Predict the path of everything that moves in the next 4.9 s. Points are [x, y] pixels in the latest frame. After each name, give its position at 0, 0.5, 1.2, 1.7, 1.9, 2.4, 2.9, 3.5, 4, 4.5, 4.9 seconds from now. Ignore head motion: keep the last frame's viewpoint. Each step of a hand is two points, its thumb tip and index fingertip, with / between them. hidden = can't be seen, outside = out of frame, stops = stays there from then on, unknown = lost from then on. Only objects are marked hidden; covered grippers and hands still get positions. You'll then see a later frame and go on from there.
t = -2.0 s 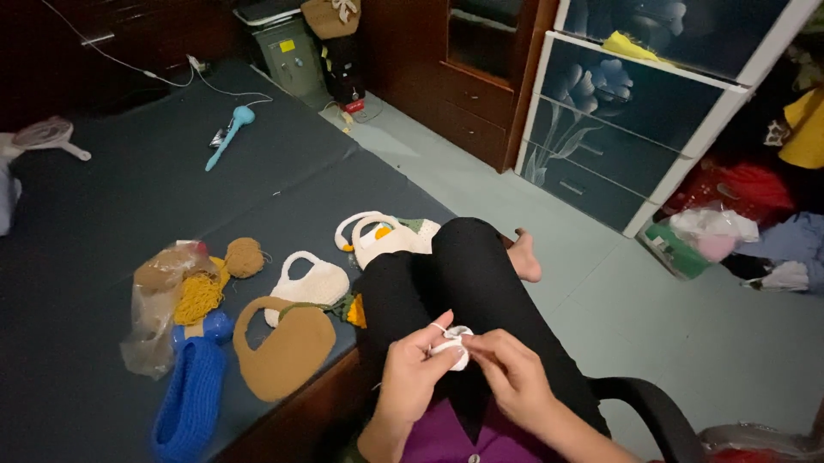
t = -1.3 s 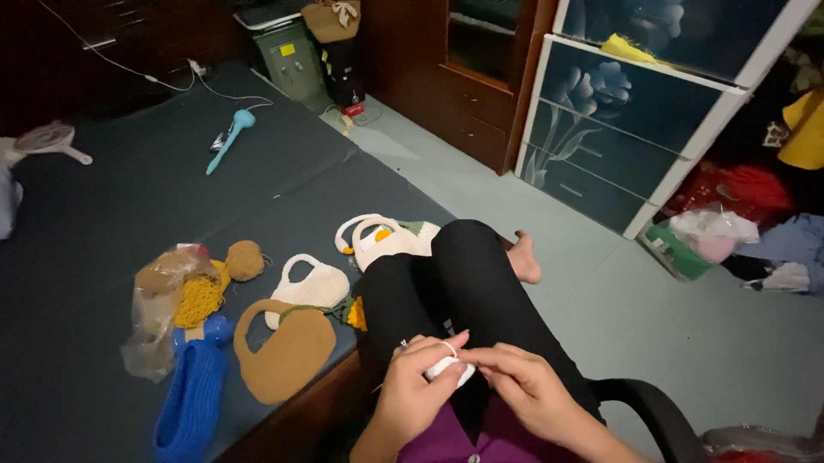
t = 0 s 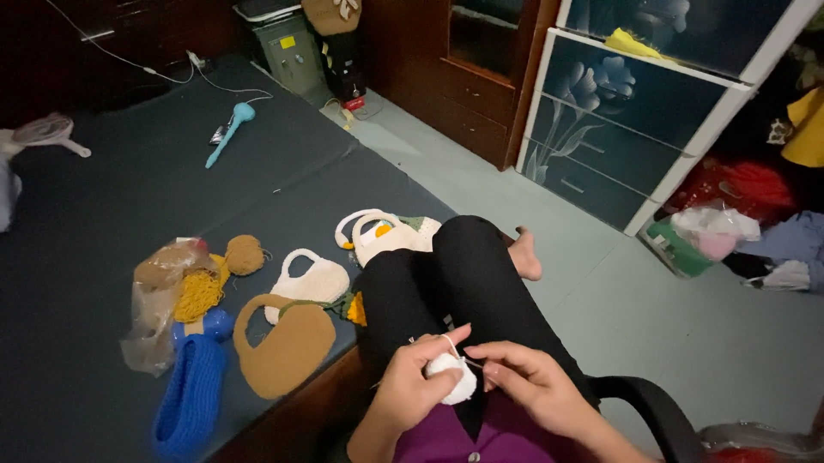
small white crochet piece: [452, 377] [451, 372] [452, 359] [455, 367] [449, 352] [455, 372] [458, 387] [461, 385] [454, 381] [448, 346] [445, 369]
left hand: [456, 373]/[469, 328] [454, 370]/[472, 338] [459, 354]/[454, 313] [457, 363]/[465, 321] [460, 354]/[473, 341] [470, 367]/[457, 369] [473, 389]/[453, 381] [469, 386]/[482, 336] [459, 379]/[473, 338] [457, 348]/[453, 319] [450, 363]/[454, 322]
right hand: [489, 369]/[468, 354] [509, 377]/[470, 367] [485, 356]/[466, 342] [488, 364]/[459, 344] [486, 364]/[460, 349] [489, 366]/[474, 341] [506, 370]/[493, 370] [495, 378]/[469, 364] [508, 375]/[473, 376] [480, 354]/[467, 345] [503, 370]/[465, 353]

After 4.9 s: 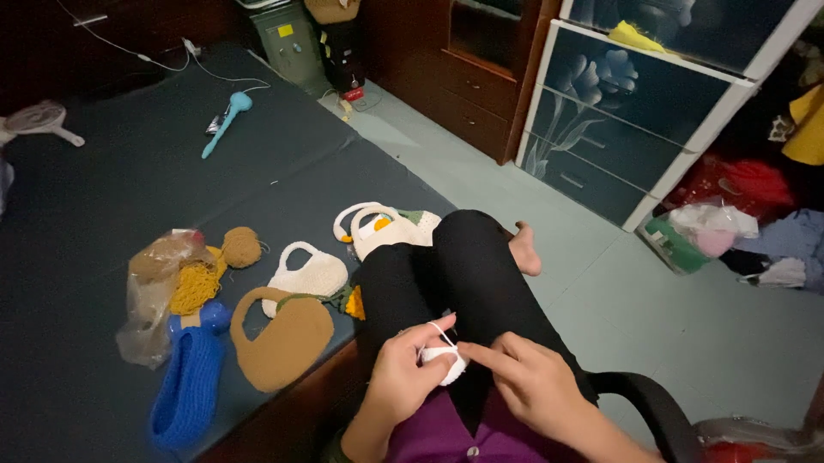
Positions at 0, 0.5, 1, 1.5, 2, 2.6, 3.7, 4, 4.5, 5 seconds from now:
small white crochet piece: [444, 364] [447, 328] [453, 372] [448, 384] [454, 376] [451, 362] [451, 371] [440, 333] [451, 365] [450, 377]
crochet hook with yellow handle: hidden hidden [477, 356] [493, 370] hidden hidden [481, 360] stops
left hand: [449, 358]/[453, 317] [469, 349]/[471, 318] [455, 373]/[462, 355] [451, 381]/[473, 334] [456, 374]/[464, 378] [455, 358]/[465, 342] [451, 365]/[457, 324] [462, 350]/[469, 320] [470, 371]/[459, 366] [461, 381]/[476, 349]
right hand: [502, 365]/[464, 348] [485, 350]/[473, 348] [492, 366]/[480, 360] [501, 371]/[482, 363] [506, 376]/[468, 370] [508, 369]/[467, 353] [486, 363]/[457, 346] [481, 351]/[461, 345] [487, 364]/[474, 356] [492, 374]/[479, 367]

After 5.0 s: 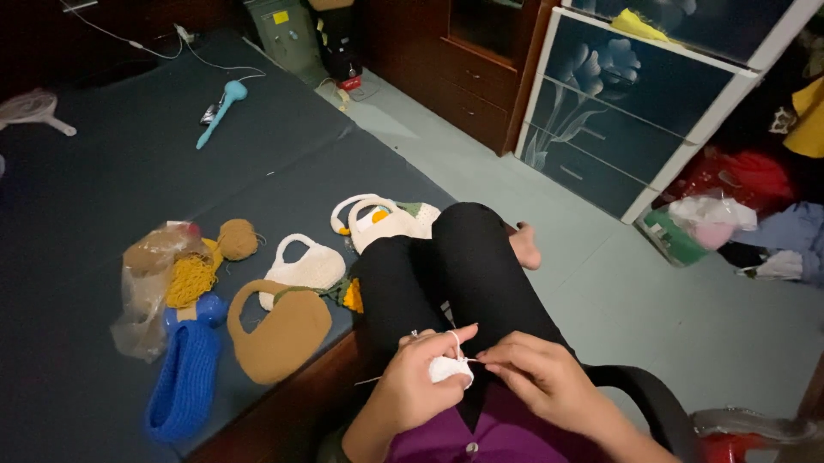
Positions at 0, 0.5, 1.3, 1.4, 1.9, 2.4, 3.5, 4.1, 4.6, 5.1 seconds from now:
small white crochet piece: [451, 372] [446, 375] [457, 372] [457, 373] [455, 369] [453, 345] [458, 341] [452, 375] stops
left hand: [462, 375]/[477, 344] [451, 383]/[479, 338] [458, 374]/[479, 335] [457, 377]/[480, 334] [457, 371]/[480, 333] [460, 343]/[455, 305] [469, 346]/[464, 311] [454, 376]/[467, 359] [451, 379]/[477, 333] [454, 381]/[477, 331]
right hand: [493, 369]/[480, 362] [499, 368]/[481, 361] [497, 364]/[470, 357] [503, 366]/[471, 362] [510, 368]/[474, 362] [481, 344]/[466, 337] [485, 349]/[476, 343] [502, 364]/[487, 359] [499, 365]/[491, 370] [497, 368]/[487, 369]

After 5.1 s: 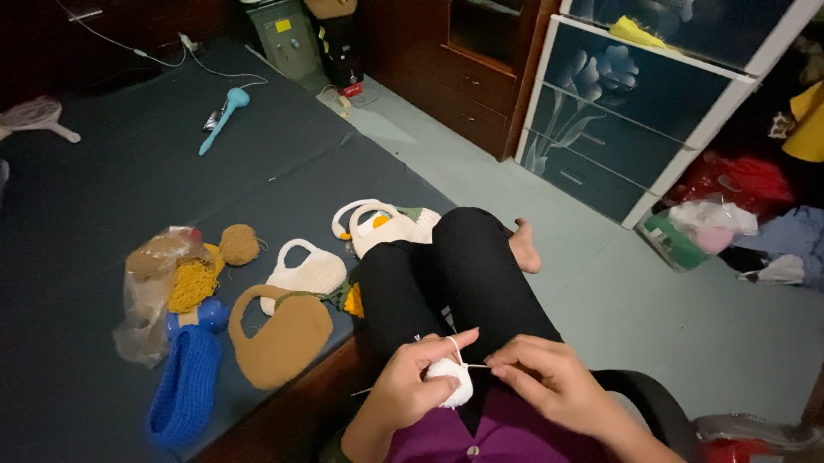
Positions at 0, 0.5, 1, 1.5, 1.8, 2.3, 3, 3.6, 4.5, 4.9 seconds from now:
small white crochet piece: [451, 382] [459, 375] [462, 372] [460, 374] [441, 337] [448, 356] [443, 331] [458, 370] [448, 385] [461, 378]
left hand: [454, 384]/[477, 334] [456, 377]/[477, 350] [468, 374]/[473, 356] [462, 372]/[474, 331] [457, 351]/[464, 315] [453, 351]/[452, 313] [467, 349]/[473, 317] [466, 367]/[472, 336] [453, 394]/[487, 351] [472, 380]/[488, 336]
right hand: [497, 371]/[487, 372] [492, 370]/[469, 353] [497, 363]/[471, 358] [509, 367]/[474, 363] [496, 359]/[467, 346] [495, 353]/[463, 340] [487, 354]/[465, 342] [502, 363]/[488, 358] [504, 375]/[489, 375] [491, 372]/[470, 358]

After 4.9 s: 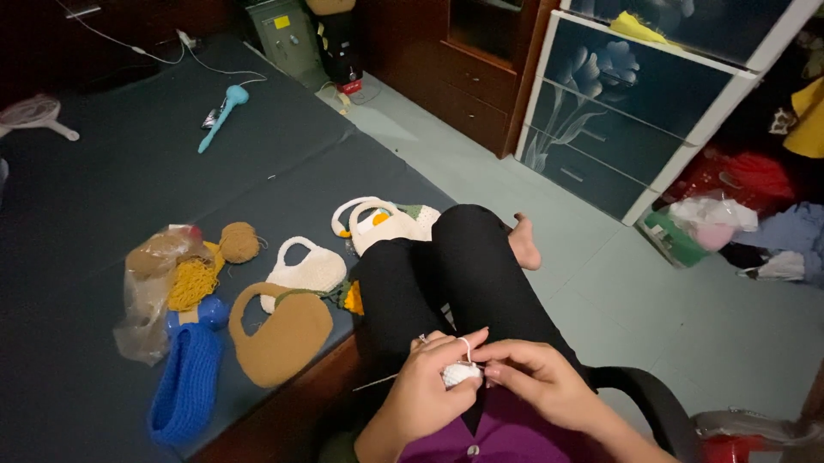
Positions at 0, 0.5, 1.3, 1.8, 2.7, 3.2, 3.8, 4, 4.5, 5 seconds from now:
small white crochet piece: [461, 376] [456, 371] [451, 338] [451, 361] [454, 359] [450, 375] [444, 382] [446, 381] [442, 385] [460, 375]
crochet hook with yellow handle: [484, 367] hidden hidden hidden [479, 350] [479, 357] [483, 367] [483, 365] [488, 371] hidden
left hand: [472, 377]/[488, 334] [466, 372]/[477, 337] [459, 339]/[462, 322] [453, 357]/[459, 313] [461, 357]/[459, 353] [456, 375]/[451, 370] [447, 385]/[481, 347] [450, 385]/[482, 344] [448, 385]/[482, 350] [465, 373]/[482, 332]
right hand: [491, 370]/[470, 356] [505, 368]/[475, 360] [478, 347]/[467, 342] [505, 363]/[468, 347] [484, 357]/[474, 341] [497, 362]/[484, 360] [497, 371]/[487, 369] [495, 370]/[486, 368] [500, 373]/[487, 373] [485, 370]/[464, 358]

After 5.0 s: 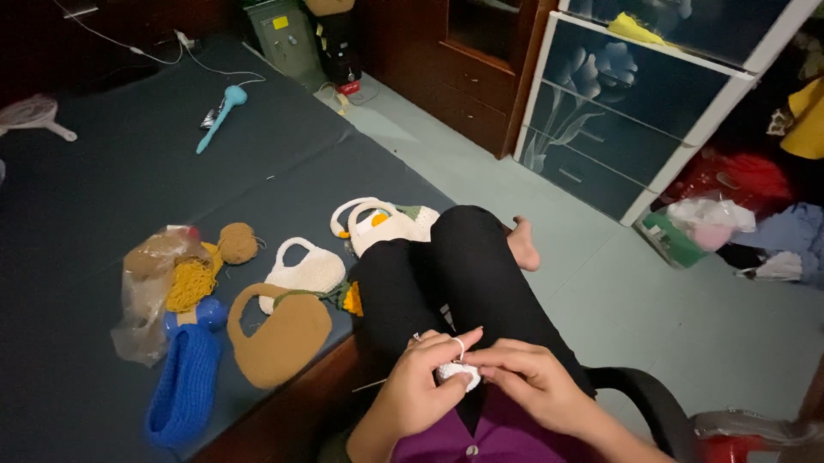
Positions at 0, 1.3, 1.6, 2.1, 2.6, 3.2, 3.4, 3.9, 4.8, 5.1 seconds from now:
small white crochet piece: [460, 376] [446, 341] [445, 356] [438, 329] [454, 362] [446, 376] [443, 382] [443, 384] [474, 378] [472, 383]
crochet hook with yellow handle: hidden hidden hidden hidden hidden [480, 362] [480, 365] [482, 368] [505, 360] [506, 376]
left hand: [464, 374]/[481, 333] [456, 337]/[447, 301] [448, 351]/[452, 306] [454, 345]/[470, 316] [467, 365]/[454, 366] [449, 385]/[450, 375] [445, 388]/[480, 340] [444, 390]/[483, 342] [470, 387]/[482, 330] [456, 369]/[475, 336]
right hand: [485, 371]/[463, 359] [473, 344]/[461, 337] [491, 352]/[460, 340] [484, 356]/[459, 342] [488, 361]/[479, 353] [498, 366]/[484, 363] [498, 368]/[486, 369] [493, 374]/[483, 370] [500, 373]/[500, 369] [501, 385]/[490, 378]

